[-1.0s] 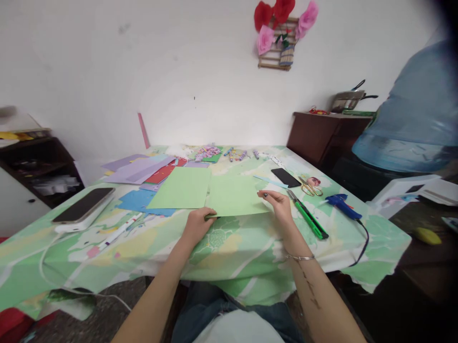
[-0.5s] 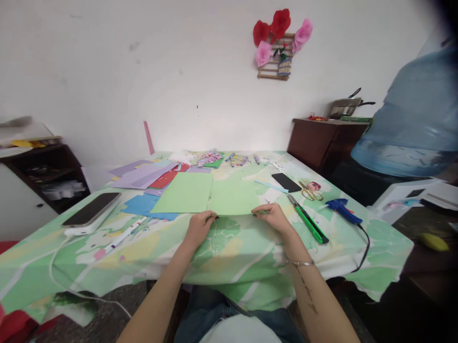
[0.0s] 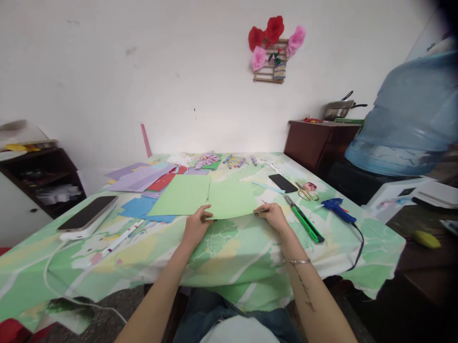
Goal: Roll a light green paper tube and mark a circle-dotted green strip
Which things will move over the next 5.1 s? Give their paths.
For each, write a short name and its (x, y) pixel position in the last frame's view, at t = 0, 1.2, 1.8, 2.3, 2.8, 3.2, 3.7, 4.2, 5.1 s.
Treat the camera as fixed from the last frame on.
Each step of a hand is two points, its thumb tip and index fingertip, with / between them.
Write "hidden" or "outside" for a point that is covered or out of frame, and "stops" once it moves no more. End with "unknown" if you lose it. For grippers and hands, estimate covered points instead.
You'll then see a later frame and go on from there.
left hand: (211, 220)/(212, 208) (214, 200)/(211, 203) stops
right hand: (257, 213)/(254, 211) (254, 199)/(259, 207) (256, 204)/(255, 203) stops

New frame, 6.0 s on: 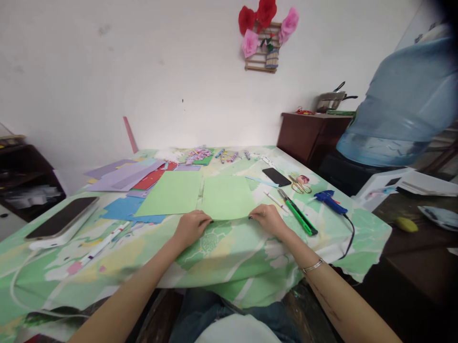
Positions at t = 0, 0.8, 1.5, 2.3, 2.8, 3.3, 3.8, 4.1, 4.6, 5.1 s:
left hand: (209, 220)/(211, 223) (212, 211)/(209, 215) (210, 214)/(205, 217) (209, 211)/(204, 217) (209, 212)/(204, 216) (208, 212)/(203, 212) (225, 219)/(228, 213) (225, 217)/(227, 214) (225, 216)/(227, 215) (226, 215)/(222, 213)
right hand: (251, 215)/(247, 218) (248, 208)/(250, 211) (248, 210)/(252, 211) (250, 208)/(252, 210) (252, 208)/(253, 209) (253, 209)/(253, 208) (253, 210)/(250, 207) (243, 215)/(239, 209) (243, 215)/(240, 212) (238, 216)/(238, 213)

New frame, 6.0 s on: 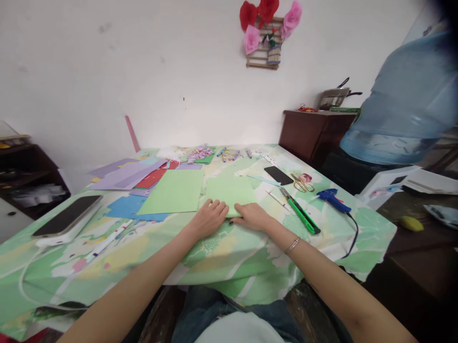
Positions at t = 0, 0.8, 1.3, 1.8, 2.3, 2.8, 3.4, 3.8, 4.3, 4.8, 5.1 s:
left hand: (227, 217)/(226, 212) (230, 216)/(221, 212) (231, 219)/(221, 213) (231, 218)/(223, 215) (224, 221)/(218, 217) (216, 213)/(212, 211) (217, 209)/(212, 212) (214, 210)/(210, 212) (213, 211)/(210, 211) (214, 211)/(206, 214) (213, 211)/(206, 214)
right hand: (232, 221)/(238, 213) (233, 214)/(238, 210) (231, 217)/(241, 213) (232, 217)/(243, 211) (242, 219)/(246, 211) (253, 212)/(254, 201) (258, 207)/(257, 202) (258, 207)/(257, 201) (259, 208)/(259, 201) (259, 208)/(261, 202) (254, 208)/(251, 204)

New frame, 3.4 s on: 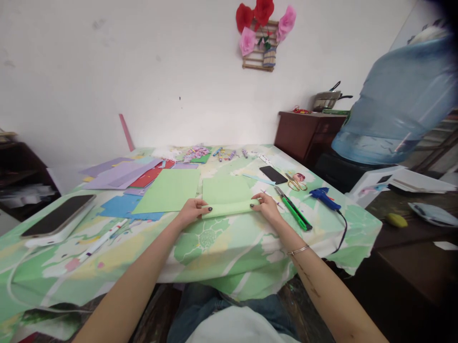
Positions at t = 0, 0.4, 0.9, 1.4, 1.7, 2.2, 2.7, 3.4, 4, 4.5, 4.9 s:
left hand: (213, 208)/(208, 211) (210, 208)/(207, 210) (209, 209)/(206, 210) (210, 209)/(202, 213) (209, 210)/(202, 213) (209, 209)/(201, 212) (210, 209)/(207, 205) (230, 229)/(227, 213) (228, 232)/(223, 215) (235, 232)/(231, 216) (233, 233)/(229, 217)
right hand: (253, 205)/(253, 201) (254, 205)/(253, 199) (255, 206)/(254, 200) (254, 206)/(257, 200) (250, 206)/(246, 202) (230, 220)/(229, 208) (228, 222)/(226, 209) (234, 223)/(242, 207) (246, 224)/(249, 207) (235, 227)/(232, 214) (237, 225)/(235, 214)

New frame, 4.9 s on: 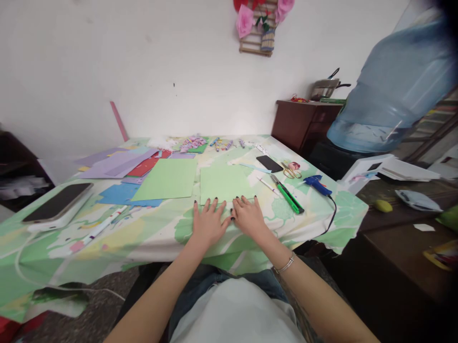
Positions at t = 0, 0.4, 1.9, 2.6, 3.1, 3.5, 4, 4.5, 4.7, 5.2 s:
green utility knife: (288, 195) (288, 195) (288, 195) (288, 195) (284, 188) (282, 198) (283, 202) stops
left hand: (230, 217)/(226, 202) (213, 214)/(213, 203) (214, 196)/(212, 184) (211, 195)/(211, 193) (213, 195)/(211, 193) (208, 194)/(209, 195) (209, 196)/(218, 191) (221, 199)/(239, 196) (230, 200)/(240, 196) (229, 201)/(239, 196)
right hand: (234, 209)/(232, 200) (243, 206)/(239, 202) (234, 195)/(236, 183) (270, 193)/(268, 181) (296, 196)/(295, 193) (297, 204)/(290, 199) (300, 207)/(289, 200) (301, 205)/(283, 197) stops

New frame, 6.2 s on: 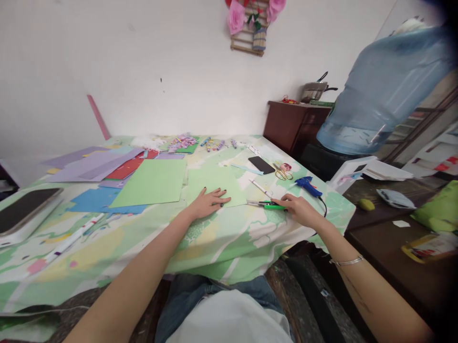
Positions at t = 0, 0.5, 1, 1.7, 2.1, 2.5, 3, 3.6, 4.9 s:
green utility knife: (271, 205) (271, 205) (264, 205) (260, 204) (260, 205) (260, 206) (257, 206) (256, 206) (244, 207)
right hand: (290, 208)/(271, 200) (291, 209)/(272, 200) (282, 207)/(262, 199) (279, 206)/(259, 199) (278, 207)/(258, 199) (280, 208)/(259, 200) (278, 207)/(258, 200) (277, 209)/(257, 201) (266, 210)/(247, 203)

